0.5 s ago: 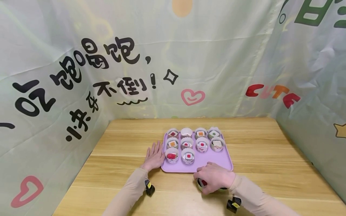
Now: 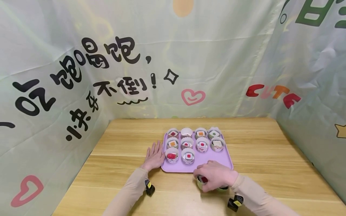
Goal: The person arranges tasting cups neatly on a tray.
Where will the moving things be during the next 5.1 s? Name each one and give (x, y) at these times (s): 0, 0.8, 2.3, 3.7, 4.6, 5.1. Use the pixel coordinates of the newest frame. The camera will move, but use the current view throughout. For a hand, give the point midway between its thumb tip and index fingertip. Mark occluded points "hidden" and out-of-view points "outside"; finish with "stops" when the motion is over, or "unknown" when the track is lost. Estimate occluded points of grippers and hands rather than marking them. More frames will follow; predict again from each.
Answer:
tasting cup with red-centered sushi: (203, 181) (207, 168) (206, 159) stops
right hand: (202, 185) (205, 168) (205, 156) (206, 157) (211, 155) (216, 159)

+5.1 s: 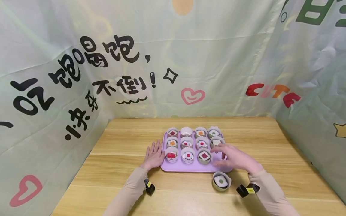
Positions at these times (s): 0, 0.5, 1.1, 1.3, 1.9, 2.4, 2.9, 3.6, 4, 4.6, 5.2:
tasting cup with green-centered sushi: (221, 181) (221, 181) (221, 181) (221, 181) (220, 181) (220, 181) (220, 179) (222, 168) (223, 158) stops
right hand: (215, 159) (214, 171) (215, 181) (215, 184) (217, 187) (220, 184) (219, 181) (222, 167) (222, 159) (223, 153) (225, 159)

